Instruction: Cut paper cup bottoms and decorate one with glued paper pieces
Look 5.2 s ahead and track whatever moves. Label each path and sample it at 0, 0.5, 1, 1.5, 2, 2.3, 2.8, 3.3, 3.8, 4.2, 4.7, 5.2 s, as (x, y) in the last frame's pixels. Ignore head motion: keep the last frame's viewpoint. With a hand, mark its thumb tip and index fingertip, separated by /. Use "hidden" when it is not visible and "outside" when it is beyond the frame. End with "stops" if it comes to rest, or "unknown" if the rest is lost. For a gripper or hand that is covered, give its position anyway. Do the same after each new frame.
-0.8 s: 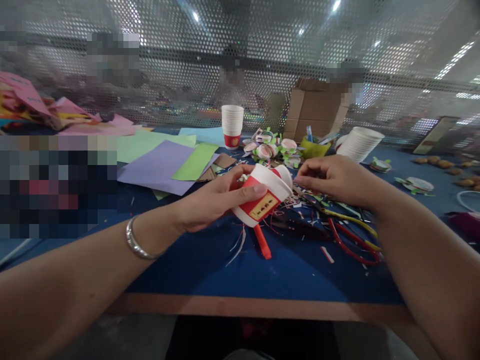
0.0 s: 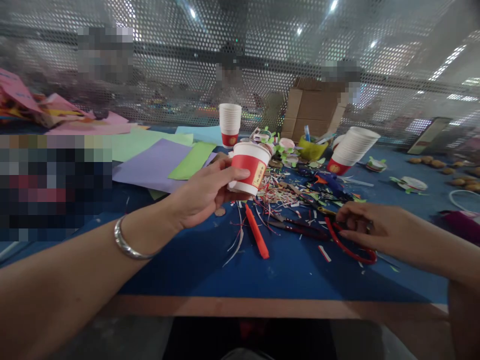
red and white paper cup: (249, 168) (248, 163) (253, 163) (254, 164) (253, 160) (258, 159) (257, 159) (258, 153) (257, 155) (274, 166) (276, 177) (283, 176)
red and white paper cup with yellow label: (257, 161) (245, 153) stops
red and yellow scissors: (343, 230) (334, 225) (316, 213) (294, 195) (270, 207) (278, 204) (272, 210) (285, 214) (284, 215) (284, 213) (282, 220) (284, 228)
left hand: (254, 171)/(253, 166) (249, 171)/(248, 170) (252, 180)/(240, 165) (246, 175)/(241, 157) (247, 173)/(234, 159) (251, 178)/(238, 158) (253, 179)/(237, 156) (255, 182)/(230, 160) (255, 186)/(238, 163) (267, 196)/(250, 169) (263, 199)/(262, 176) (262, 201)/(265, 184)

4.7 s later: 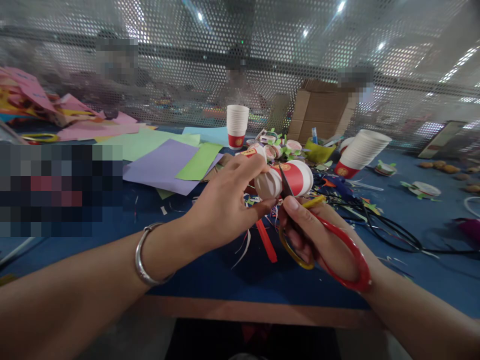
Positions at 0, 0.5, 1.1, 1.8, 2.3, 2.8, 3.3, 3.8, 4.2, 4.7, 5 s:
red and white paper cup: (289, 180) (296, 179) (295, 172) (299, 181) (298, 178) (303, 178) (298, 179) (301, 180) (302, 176) (301, 175) (304, 180)
red and yellow scissors: (311, 226) (314, 234) (314, 233) (318, 238) (317, 234) (321, 238) (318, 232) (319, 236) stops
left hand: (275, 201)/(274, 178) (274, 203)/(278, 187) (284, 176)/(261, 173) (277, 205)/(280, 188) (287, 183)/(261, 175) (287, 204)/(274, 185) (286, 199)/(273, 180) (278, 201)/(286, 188) (288, 195)/(268, 165) (289, 198)/(270, 182) (287, 202)/(275, 187)
right hand: (280, 198)/(283, 230) (281, 205)/(289, 241) (270, 214)/(295, 242) (276, 218)/(300, 253) (275, 214)/(296, 246) (279, 216)/(303, 253) (276, 215)/(303, 252) (276, 220)/(297, 246) (276, 220)/(296, 244) (278, 219)/(299, 251) (282, 217)/(302, 250)

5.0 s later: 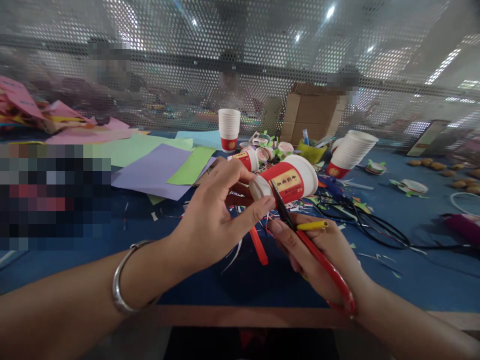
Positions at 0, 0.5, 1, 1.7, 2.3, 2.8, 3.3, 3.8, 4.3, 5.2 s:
left hand: (271, 206)/(260, 190) (265, 207)/(262, 196) (274, 206)/(259, 177) (270, 217)/(269, 199) (278, 212)/(258, 183) (272, 210)/(258, 186) (275, 214)/(266, 186) (271, 210)/(265, 185) (273, 194)/(255, 182) (266, 204)/(265, 179)
right hand: (267, 220)/(289, 253) (263, 226)/(286, 253) (261, 226)/(285, 249) (263, 230)/(285, 254) (264, 229)/(286, 247) (261, 222)/(284, 246) (265, 222)/(286, 249) (263, 226)/(287, 253) (264, 219)/(286, 251) (265, 221)/(286, 251)

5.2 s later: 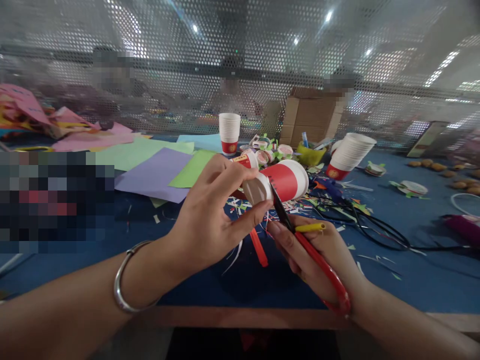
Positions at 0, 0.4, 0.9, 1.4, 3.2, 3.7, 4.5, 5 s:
red and white paper cup: (282, 182) (282, 187) (281, 186) (278, 181) (362, 120) (361, 131) (340, 140) (340, 140)
red and yellow scissors: (301, 242) (302, 242) (301, 241) (302, 243) (404, 114) (395, 121) (310, 182) (302, 198)
white paper cup bottom: hidden hidden hidden hidden (237, 179) (241, 187) (245, 185) (249, 185)
left hand: (265, 207)/(264, 182) (267, 208)/(263, 186) (269, 212)/(263, 192) (271, 212)/(260, 195) (237, 172)/(238, 163) (240, 176)/(245, 173) (237, 181)/(244, 173) (248, 199)/(244, 168)
right hand: (264, 222)/(285, 252) (262, 228)/(284, 253) (261, 229)/(284, 254) (262, 230)/(284, 252) (370, 129)/(396, 132) (359, 109)/(391, 136) (279, 182)/(290, 186) (271, 212)/(281, 202)

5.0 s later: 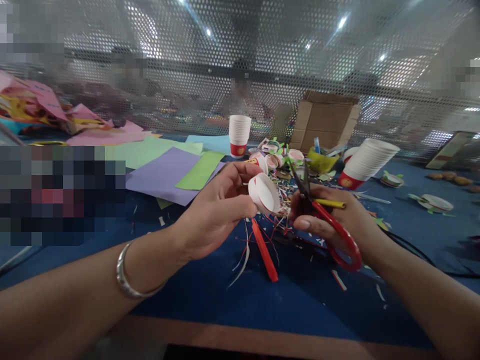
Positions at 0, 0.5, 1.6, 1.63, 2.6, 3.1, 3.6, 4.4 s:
red and yellow scissors: (321, 211) (311, 223) (311, 219) (311, 219) (315, 219) stops
white paper cup bottom: (264, 194) (273, 202) (273, 196) (273, 196) (283, 202) stops
left hand: (263, 211)/(259, 175) (275, 226)/(257, 185) (282, 203)/(262, 181) (282, 205)/(262, 181) (282, 208)/(277, 188) (278, 206)/(277, 191) (279, 202)/(281, 195) (277, 194)/(288, 194)
right hand: (286, 225)/(295, 213) (283, 220)/(292, 219) (289, 213)/(304, 224) (289, 213)/(305, 224) (298, 212)/(301, 217) (299, 213)/(304, 219) (302, 213)/(312, 225) (303, 213)/(310, 222)

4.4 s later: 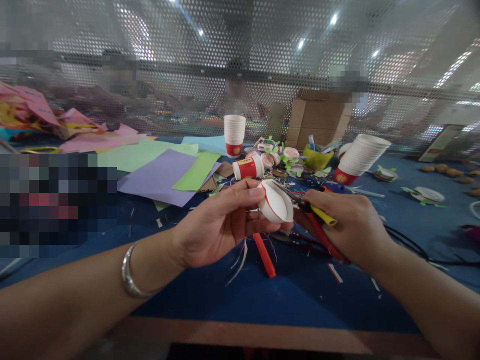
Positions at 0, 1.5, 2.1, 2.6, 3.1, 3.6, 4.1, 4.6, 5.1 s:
white paper cup bottom: (275, 202) (280, 207) (284, 211) (281, 205) (280, 204) (281, 209) (278, 200) (281, 211) (283, 211)
left hand: (269, 190)/(280, 191) (278, 221)/(281, 196) (281, 222)/(284, 202) (272, 202)/(285, 194) (272, 195)/(276, 189) (270, 194)/(281, 202) (284, 214)/(274, 194) (286, 224)/(270, 204) (282, 220)/(276, 202)
right hand: (297, 209)/(304, 218) (305, 211)/(306, 217) (310, 211)/(311, 218) (301, 209)/(313, 219) (307, 206)/(311, 215) (305, 210)/(314, 221) (299, 207)/(316, 221) (301, 212)/(312, 226) (303, 213)/(307, 220)

